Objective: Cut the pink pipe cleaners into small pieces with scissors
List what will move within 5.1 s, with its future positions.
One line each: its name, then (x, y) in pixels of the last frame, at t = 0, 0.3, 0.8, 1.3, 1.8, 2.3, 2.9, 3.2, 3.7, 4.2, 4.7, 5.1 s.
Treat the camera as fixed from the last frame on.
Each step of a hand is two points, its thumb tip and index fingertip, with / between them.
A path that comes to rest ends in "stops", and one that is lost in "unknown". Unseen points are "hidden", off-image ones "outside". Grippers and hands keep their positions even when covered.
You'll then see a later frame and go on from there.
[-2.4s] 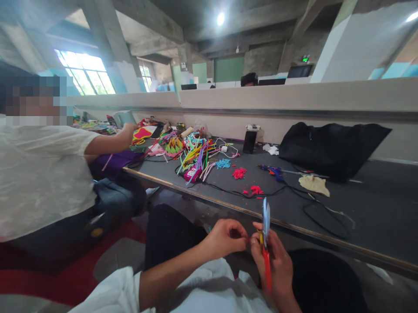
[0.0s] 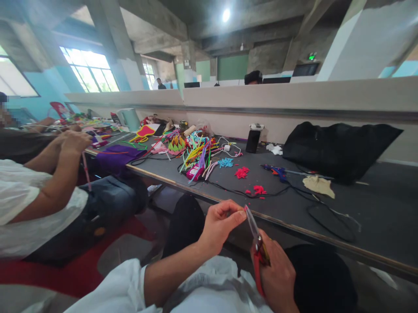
scissors with red and yellow handles: (258, 243) (262, 246) (266, 252) (288, 246) (290, 241) (285, 241) (263, 249) (263, 250) (263, 249) (277, 249) (293, 248) (290, 248)
small pink pipe cleaner piece: (246, 210) (248, 213) (253, 216) (262, 227) (263, 229) (264, 231) (254, 209) (256, 209) (254, 211) (257, 212) (259, 211) (260, 211)
left hand: (247, 213)/(244, 218) (251, 219)/(248, 224) (256, 224)/(252, 228) (257, 229)/(258, 235) (267, 243)/(259, 245) (264, 234)/(259, 236) (256, 216)/(251, 217) (257, 217)/(252, 218) (256, 216)/(252, 219) (255, 219)/(253, 222) (263, 246)/(262, 250) (264, 248)/(261, 247)
right hand: (256, 246)/(257, 231) (259, 249)/(261, 233) (266, 257)/(265, 239) (271, 244)/(273, 231) (273, 238)/(276, 224) (270, 239)/(271, 225) (258, 248)/(260, 234) (258, 250)/(260, 235) (258, 253)/(261, 237) (266, 248)/(267, 236) (274, 245)/(275, 232) (272, 244)/(273, 233)

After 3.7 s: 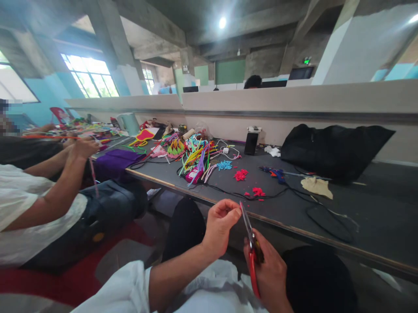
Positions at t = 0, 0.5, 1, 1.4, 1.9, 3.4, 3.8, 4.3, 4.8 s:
scissors with red and yellow handles: (251, 242) (262, 240) (274, 237) (271, 237) (257, 240) stops
small pink pipe cleaner piece: (240, 206) (243, 208) (244, 206) (245, 205) (246, 204) (247, 205) (248, 207) stops
left hand: (242, 211)/(239, 213) (241, 213)/(240, 216) (249, 237)/(248, 241) (250, 238)/(248, 238) (248, 211)/(244, 212) (248, 210)/(245, 211) (250, 213)/(247, 214) stops
right hand: (247, 245)/(250, 231) (253, 239)/(255, 230) (258, 235)/(260, 225) (257, 235)/(258, 226) (247, 240)/(252, 226) (252, 242)/(255, 230) (250, 243)/(254, 232) stops

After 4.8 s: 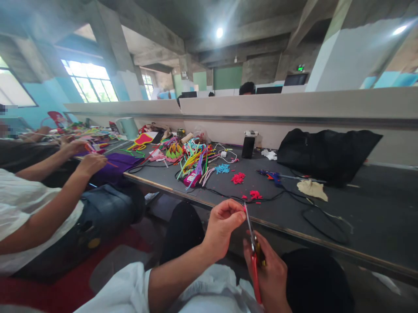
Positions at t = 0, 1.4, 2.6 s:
scissors with red and yellow handles: (253, 243) (263, 233) (306, 220)
left hand: (246, 215)/(245, 217) (243, 235)/(242, 238) (241, 223)/(245, 213)
right hand: (247, 245)/(249, 234) (250, 230)/(253, 218) (282, 218)/(290, 208)

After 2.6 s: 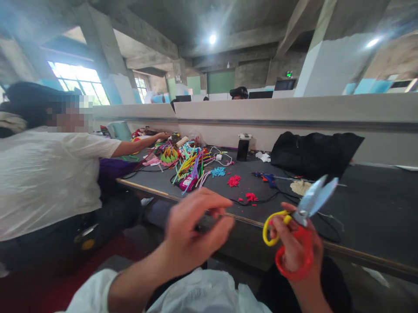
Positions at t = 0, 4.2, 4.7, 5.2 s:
scissors with red and yellow handles: (300, 221) hidden hidden (331, 260)

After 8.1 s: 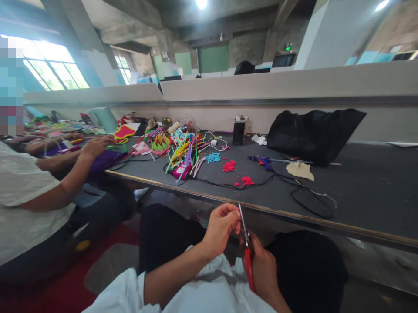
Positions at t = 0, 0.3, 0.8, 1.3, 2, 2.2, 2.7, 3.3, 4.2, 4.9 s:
scissors with red and yellow handles: (247, 243) (257, 236) (256, 233) (256, 233) (252, 222) (244, 229) (242, 232) (244, 232) (262, 230) (264, 229)
small pink pipe cleaner piece: (238, 210) (238, 212) hidden hidden (232, 222) (226, 203) (227, 202) (231, 204) hidden hidden
left hand: (242, 212)/(238, 214) (239, 217)/(237, 218) (230, 238)/(233, 240) (230, 241)/(234, 242) (233, 224)/(230, 226) (226, 209)/(225, 209) (230, 206)/(228, 207) (233, 209)/(231, 209) (238, 231)/(240, 233) (240, 233)/(241, 234)
right hand: (244, 243)/(243, 232) (243, 233)/(244, 223) (238, 234)/(241, 220) (237, 235)/(241, 222) (238, 222)/(239, 208) (236, 228)/(239, 215) (238, 232)/(240, 216) (241, 233)/(243, 220) (245, 228)/(247, 223) (246, 225)/(249, 219)

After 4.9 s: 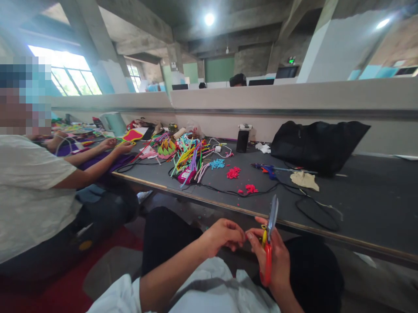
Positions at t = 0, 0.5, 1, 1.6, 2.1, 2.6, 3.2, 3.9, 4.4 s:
scissors with red and yellow handles: (268, 237) (252, 242) (249, 244) (249, 242) (248, 240) (245, 241) (246, 244) (246, 245) (251, 246)
left hand: (245, 239)/(246, 241) (238, 216)/(236, 216) (240, 215)/(237, 215) (240, 213)/(237, 214) (239, 211)/(236, 212) (236, 212)/(234, 213) (237, 215)/(235, 217) (233, 215)/(231, 217) (229, 213)/(230, 218)
right hand: (251, 232)/(254, 226) (246, 239)/(249, 228) (243, 241)/(246, 232) (244, 241)/(245, 234) (242, 239)/(246, 232) (240, 240)/(244, 233) (241, 246)/(244, 237) (243, 247)/(246, 239) (245, 245)/(243, 240)

